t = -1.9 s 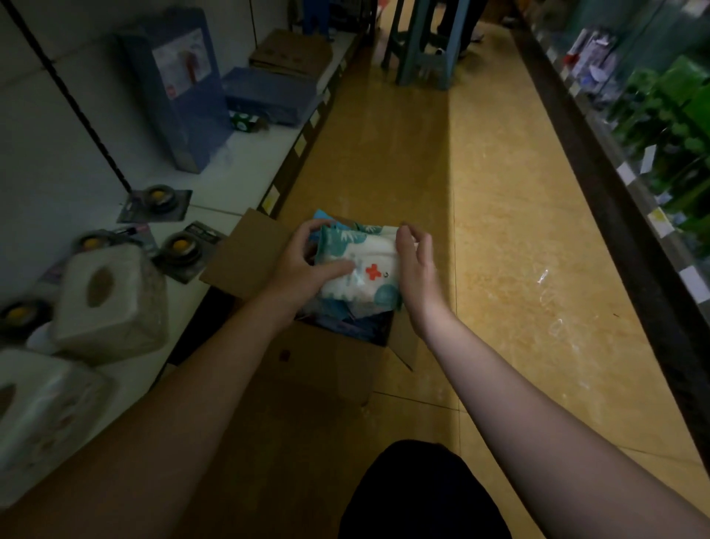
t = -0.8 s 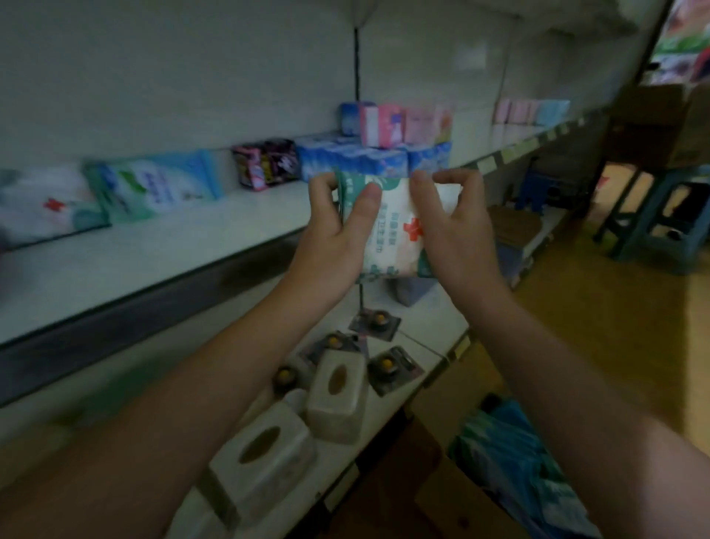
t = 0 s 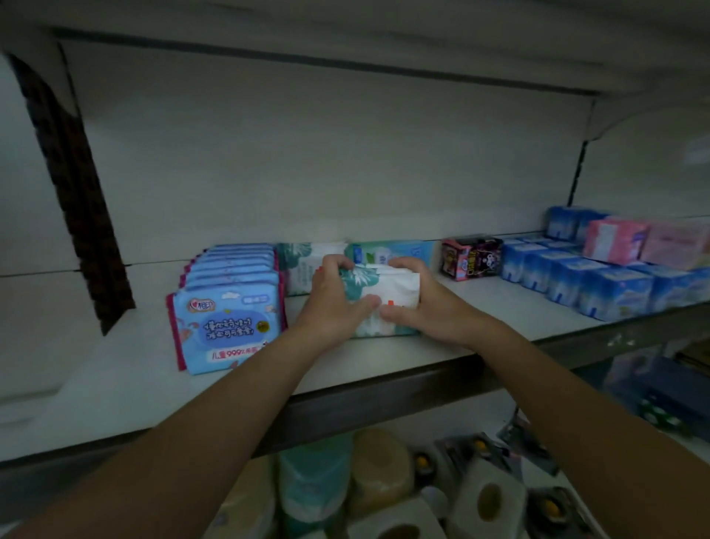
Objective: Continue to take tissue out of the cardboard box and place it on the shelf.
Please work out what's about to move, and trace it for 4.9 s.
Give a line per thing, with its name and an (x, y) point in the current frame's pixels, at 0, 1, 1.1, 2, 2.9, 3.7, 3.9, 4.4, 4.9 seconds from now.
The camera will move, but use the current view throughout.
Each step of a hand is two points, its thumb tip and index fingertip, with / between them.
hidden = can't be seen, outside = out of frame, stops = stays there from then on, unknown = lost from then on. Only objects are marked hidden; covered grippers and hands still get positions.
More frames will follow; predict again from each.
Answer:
white and teal wipe packs with red cross: (380, 298) (347, 270) (347, 266) (306, 271) stops
left hand: (378, 304)/(354, 269) (329, 268)/(322, 237) (329, 267)/(323, 236) (506, 325)/(501, 269) outside outside outside outside outside
right hand: (377, 309)/(385, 264) (342, 282)/(356, 256) (346, 279)/(347, 267) (546, 298)/(528, 305) outside outside outside outside outside

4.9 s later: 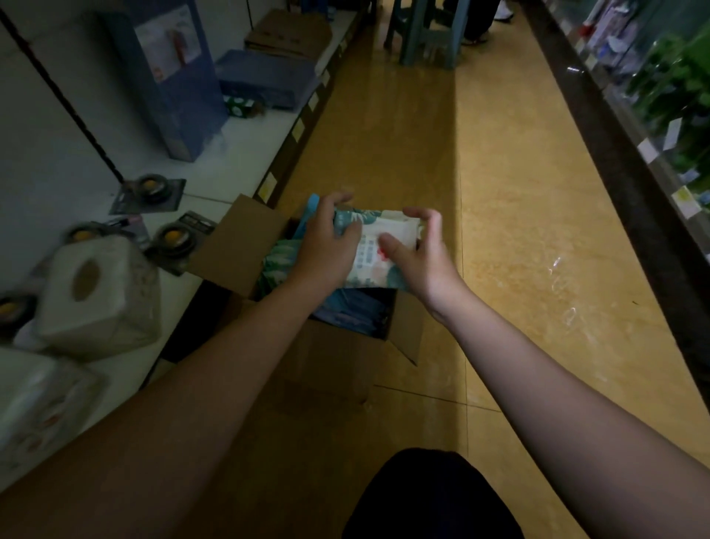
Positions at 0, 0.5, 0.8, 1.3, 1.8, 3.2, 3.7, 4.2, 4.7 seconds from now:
white and teal wipe packs with red cross: (373, 251) (270, 191) outside hidden hidden hidden hidden hidden hidden
left hand: (355, 215)/(356, 193) (226, 122)/(225, 134) outside unknown
right hand: (380, 233)/(403, 214) (277, 129)/(288, 141) outside unknown

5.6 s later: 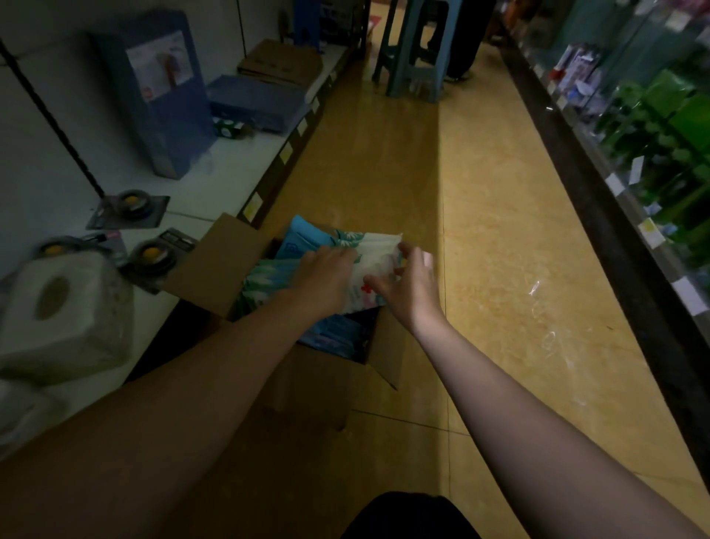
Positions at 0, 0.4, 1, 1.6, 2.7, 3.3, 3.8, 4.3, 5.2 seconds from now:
white and teal wipe packs with red cross: (366, 283) (369, 286) (352, 258) outside hidden hidden hidden hidden hidden
left hand: (346, 286)/(354, 256) (361, 293)/(359, 273) (324, 232)/(331, 203) outside unknown
right hand: (365, 276)/(399, 246) (362, 295)/(384, 266) (372, 224)/(383, 213) outside unknown

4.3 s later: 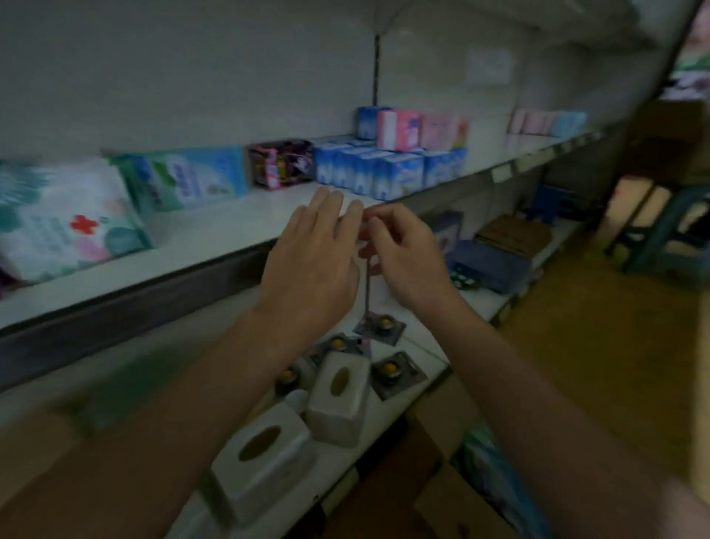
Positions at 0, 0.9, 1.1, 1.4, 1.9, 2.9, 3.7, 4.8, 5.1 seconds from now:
white and teal wipe packs with red cross: (631, 494) (631, 494) (631, 494) (634, 500) (620, 491) (597, 440) (362, 220) (136, 216) (128, 224)
left hand: (348, 250)/(346, 208) (587, 445)/(587, 409) (606, 466)/(611, 433) (605, 487)/(613, 459) (587, 479)/(595, 463) (568, 388)/(563, 390) (326, 159)/(318, 168) (90, 218)/(63, 166) (70, 221)/(54, 177)
right hand: (373, 217)/(362, 219) (648, 449)/(634, 439) (672, 479)/(660, 466) (648, 488)/(665, 478) (595, 483)/(642, 460) (621, 418)/(623, 418) (390, 175)/(396, 177) (89, 225)/(88, 176) (78, 241)/(121, 160)

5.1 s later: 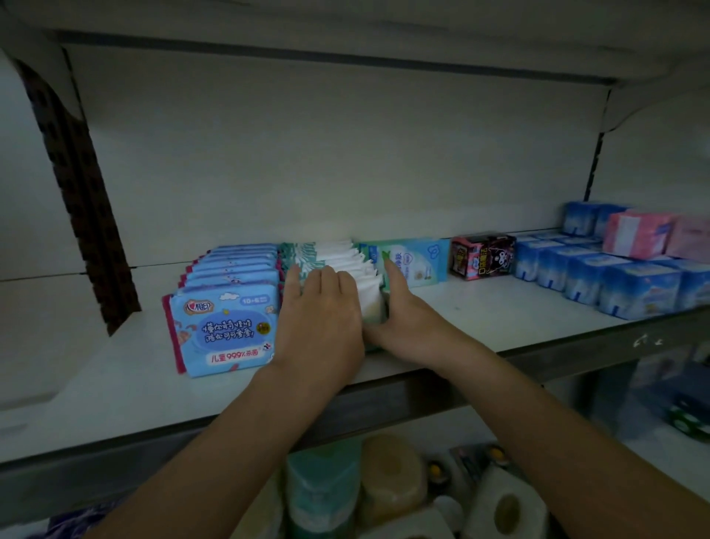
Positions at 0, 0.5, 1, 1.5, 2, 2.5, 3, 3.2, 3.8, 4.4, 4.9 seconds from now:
white and teal wipe packs with red cross: (361, 302) (367, 303) (336, 322) stops
left hand: (349, 308)/(343, 272) (364, 306)/(356, 249) (477, 329)/(462, 273) outside/(709, 396) outside outside outside outside outside outside outside
right hand: (346, 323)/(379, 258) (363, 315)/(385, 273) (503, 294)/(492, 291) outside outside outside outside outside outside outside outside

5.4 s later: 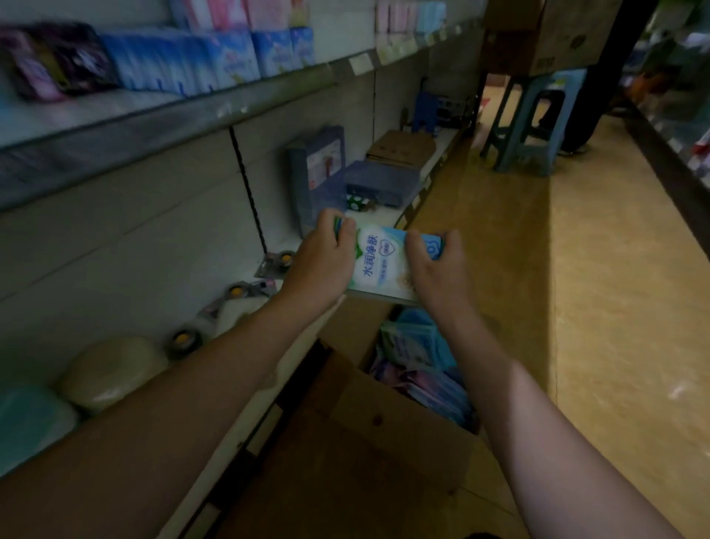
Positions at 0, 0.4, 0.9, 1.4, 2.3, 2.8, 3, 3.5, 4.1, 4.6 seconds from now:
blue and green wipe packs: (385, 260) (284, 102) outside outside outside outside outside outside hidden hidden
left hand: (351, 212)/(349, 227) (224, 22)/(209, 9) outside outside outside outside outside (195, 96)/(187, 59) (393, 263)/(398, 239) (416, 321)/(424, 297)
right hand: (413, 227)/(422, 240) (323, 38)/(340, 66) outside outside outside outside outside (253, 70)/(237, 62) (449, 255)/(441, 248) (434, 344)/(449, 326)

